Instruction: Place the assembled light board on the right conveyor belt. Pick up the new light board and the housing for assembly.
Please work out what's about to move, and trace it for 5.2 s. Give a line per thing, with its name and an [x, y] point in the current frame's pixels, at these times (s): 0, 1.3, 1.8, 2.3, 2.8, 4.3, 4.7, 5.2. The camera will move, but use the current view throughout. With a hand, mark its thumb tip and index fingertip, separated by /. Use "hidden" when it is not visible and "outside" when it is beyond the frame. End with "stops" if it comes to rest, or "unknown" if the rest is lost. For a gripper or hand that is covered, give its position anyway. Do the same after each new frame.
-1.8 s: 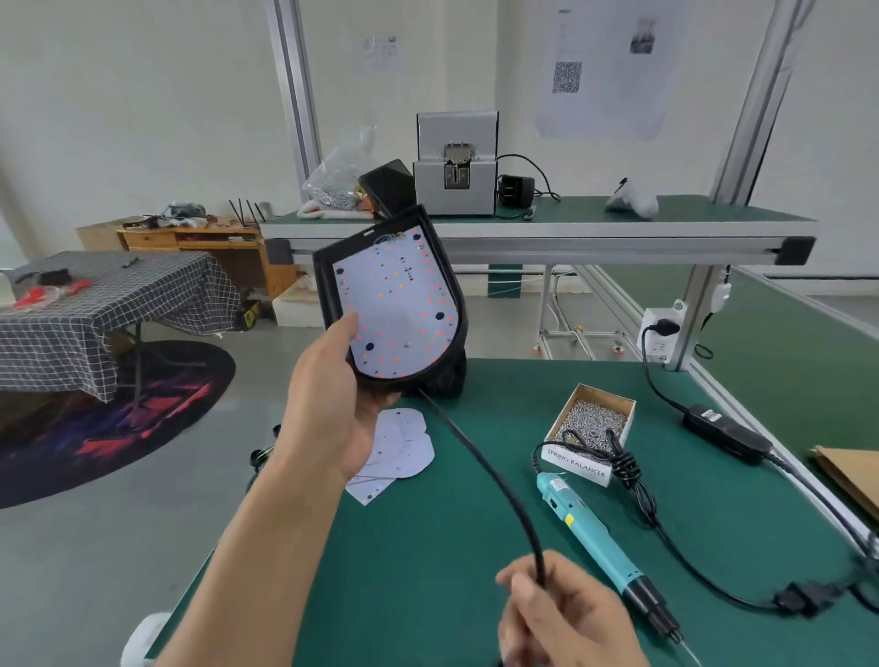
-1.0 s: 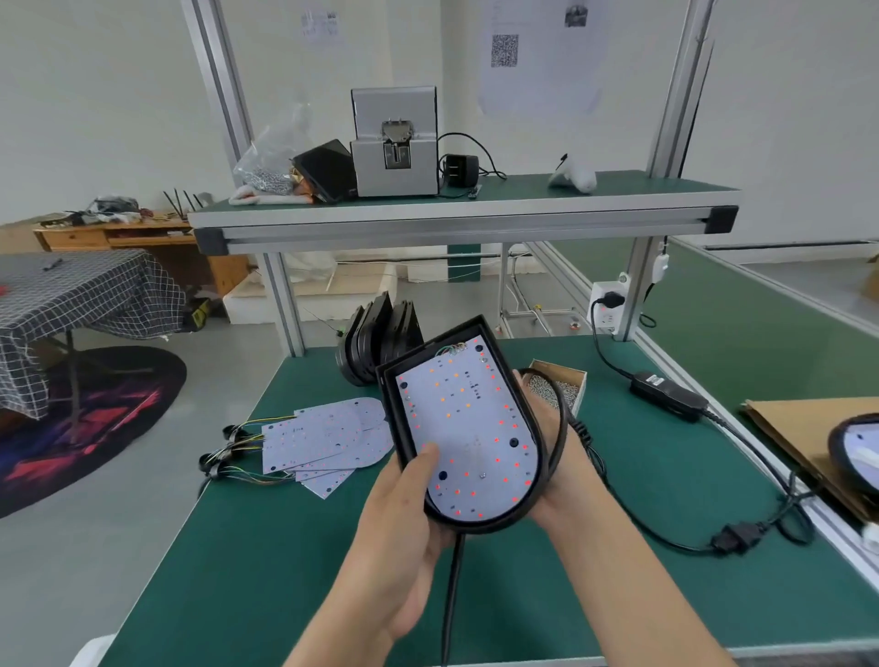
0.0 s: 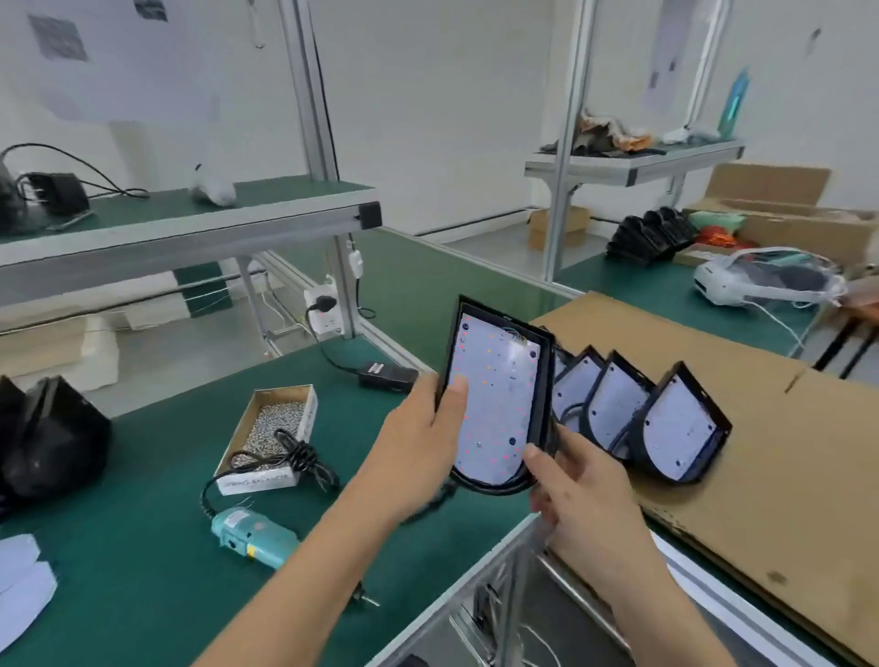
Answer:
assembled LED light in black housing: [497, 396] [752, 462] hidden hidden hidden hidden hidden hidden
black plastic housing: [62, 437] [62, 437] [62, 437] [62, 437] [62, 437] [116, 537] [135, 598] [102, 614]
left hand: [461, 373]/[457, 410] [718, 434]/[697, 417] [339, 474]/[360, 471] [53, 599]/[73, 586] [63, 622]/[82, 600] [4, 619]/[32, 604] outside outside
right hand: [525, 438]/[519, 430] [761, 515]/[766, 544] [387, 470]/[384, 444] [115, 600]/[117, 579] [80, 527]/[84, 515] [98, 637]/[111, 620] outside outside

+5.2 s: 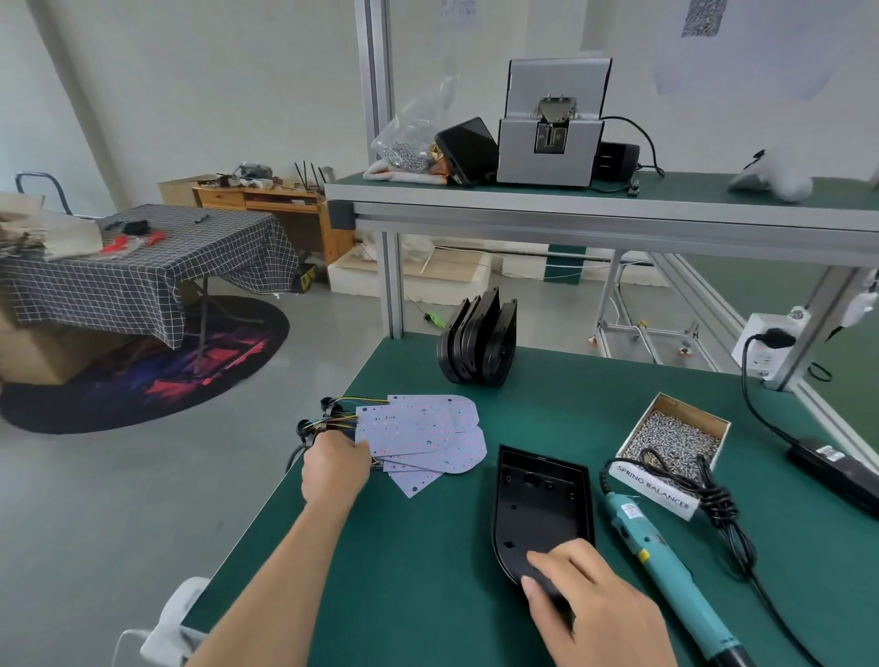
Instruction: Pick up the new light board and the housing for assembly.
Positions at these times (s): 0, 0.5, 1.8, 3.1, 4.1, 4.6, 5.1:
black plastic housing: [543, 516] [538, 516] [538, 516] [543, 519] [538, 511] [544, 469] [675, 331]
white LED board with black cable: [401, 429] [410, 417] [814, 560] [630, 661] [616, 647] [625, 629] [691, 551]
left hand: [356, 446]/[354, 465] [334, 424]/[344, 430] [463, 552]/[466, 496] [506, 370]/[508, 396] [526, 384]/[522, 411] [461, 372]/[528, 382] [473, 509]/[495, 511]
right hand: [532, 579]/[527, 569] [515, 509]/[509, 490] outside/[837, 328] [595, 532]/[630, 552] [589, 505]/[624, 551] [611, 473]/[658, 521] [720, 374]/[708, 416]

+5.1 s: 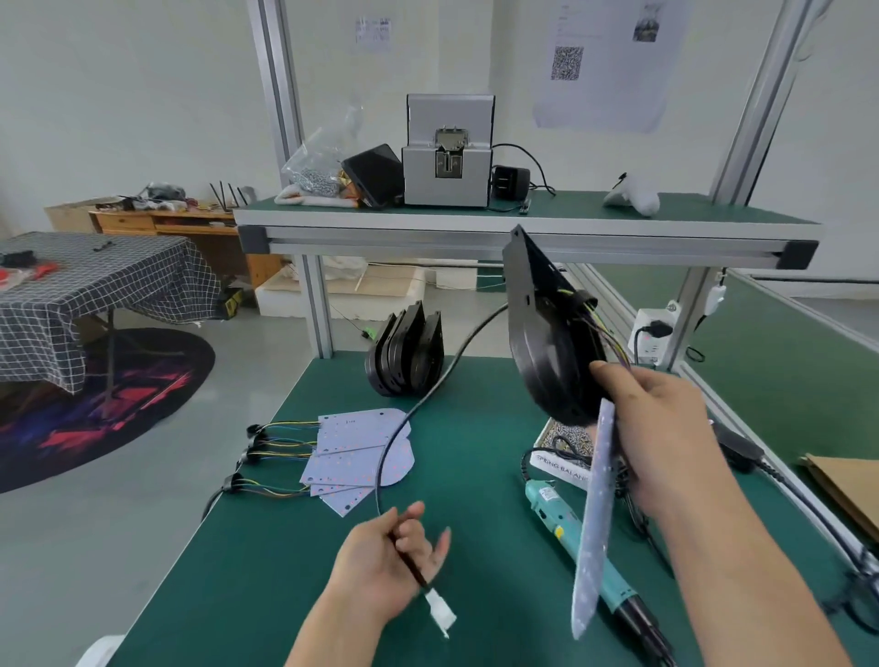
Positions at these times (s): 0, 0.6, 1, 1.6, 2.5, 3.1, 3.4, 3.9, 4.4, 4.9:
black plastic housing: [552, 330] [490, 384] [465, 435] [454, 456] [440, 460] [451, 470] [448, 471] [459, 472] [446, 463] [431, 470]
white LED board with black cable: [593, 520] [550, 551] [526, 577] [504, 567] [496, 549] [502, 529] [493, 528] [505, 523] [513, 529] [502, 532]
left hand: [405, 515]/[426, 513] [474, 388]/[452, 334] [433, 394]/[456, 401] [421, 374]/[459, 386] [420, 370]/[448, 392] [442, 378]/[450, 405] [445, 381]/[446, 410] [452, 383]/[458, 405] [407, 369]/[432, 373] [405, 375]/[453, 397]
right hand: [591, 363]/[589, 399] [534, 401]/[547, 438] [504, 440]/[539, 477] [477, 415]/[491, 389] [445, 390]/[440, 386] [461, 399]/[447, 392] [454, 395]/[449, 405] [458, 396]/[442, 402] [518, 442]/[511, 430] [515, 452]/[520, 477]

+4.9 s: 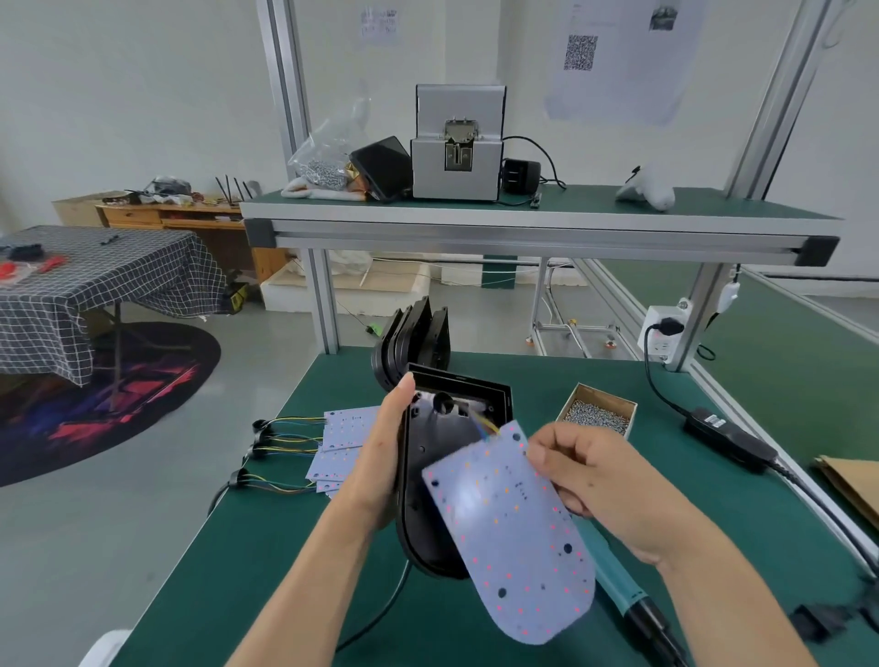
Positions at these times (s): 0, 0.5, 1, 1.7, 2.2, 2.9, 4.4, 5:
black plastic housing: [439, 468] [477, 482] [473, 484] [489, 492] [500, 492] [502, 519] [606, 523] [476, 487]
white LED board with black cable: [512, 532] [475, 479] [471, 484] [486, 492] [498, 492] [500, 519] hidden hidden
left hand: [414, 372]/[462, 395] [421, 391]/[474, 407] [413, 394]/[466, 409] [459, 435]/[469, 425] [413, 400]/[446, 394] [471, 438]/[473, 419] [490, 443]/[472, 485] [466, 397]/[440, 447]
right hand: [526, 451]/[531, 476] [519, 420]/[512, 433] [502, 424]/[518, 396] [503, 423]/[500, 422] [517, 427]/[520, 428] [504, 430]/[518, 436] [552, 449]/[542, 470] [585, 438]/[559, 420]

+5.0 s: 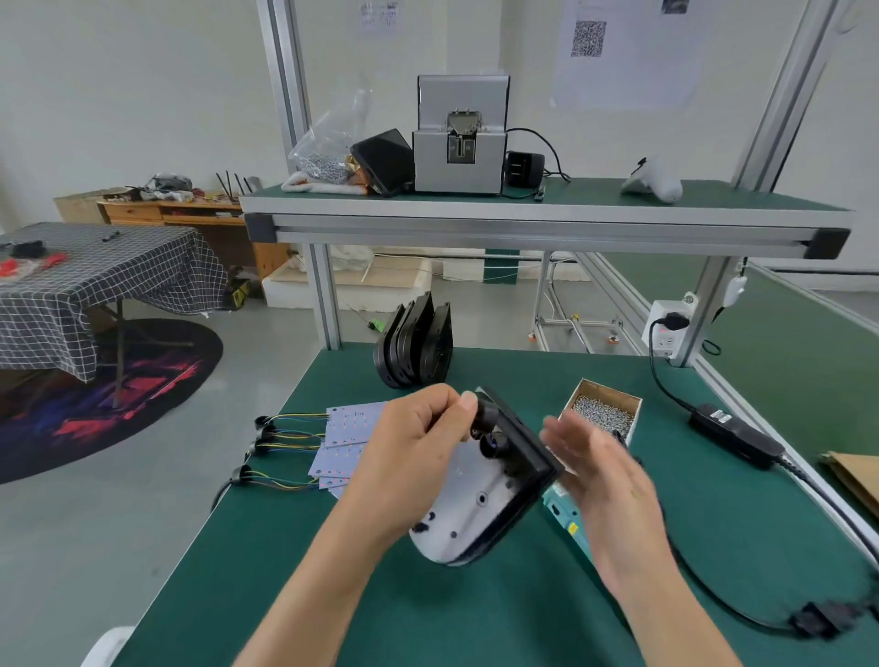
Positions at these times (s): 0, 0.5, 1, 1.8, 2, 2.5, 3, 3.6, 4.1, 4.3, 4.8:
black plastic housing: [481, 484] [483, 544] [487, 544] [486, 543] [484, 552] [477, 562] [477, 548] [474, 549] [487, 548] [492, 553] [506, 558]
left hand: [470, 393]/[444, 444] [482, 424]/[460, 461] [502, 429]/[488, 467] [489, 424]/[461, 462] [483, 426]/[455, 465] [483, 417]/[456, 460] [490, 426]/[459, 464] [492, 431]/[460, 473] [482, 429]/[469, 472] [476, 430]/[464, 470] [491, 535]/[453, 550]
right hand: [591, 434]/[564, 416] [491, 443]/[479, 431] [512, 468]/[503, 464] [492, 471]/[488, 450] [478, 473]/[485, 467] [491, 473]/[476, 461] [488, 490]/[469, 475] [489, 488]/[472, 462] [500, 476]/[486, 477] [498, 477]/[478, 468] [512, 485]/[499, 475]

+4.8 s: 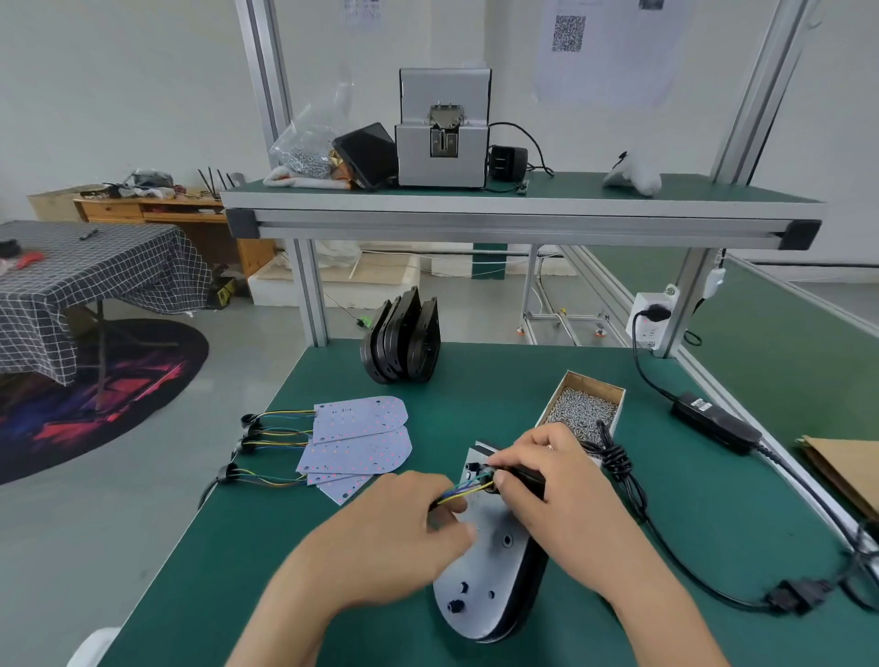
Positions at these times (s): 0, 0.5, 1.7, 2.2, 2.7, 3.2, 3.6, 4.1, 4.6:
black plastic housing: [492, 546] [516, 554] [504, 553] [489, 548] [491, 522] [500, 483] [504, 471] [495, 473] [498, 484]
left hand: [476, 524]/[439, 539] [501, 495]/[483, 525] [483, 475]/[472, 507] [488, 479]/[490, 477] [455, 473]/[466, 449] [467, 451]/[468, 450] [477, 440]/[472, 460] [466, 444]/[467, 452] [446, 434]/[445, 473]
right hand: [497, 475]/[485, 466] [513, 494]/[507, 487] [518, 493]/[510, 471] [511, 510]/[511, 453] [465, 521]/[509, 430] [452, 523]/[529, 391] [443, 529]/[534, 376] [435, 530]/[521, 381] [438, 524]/[517, 391]

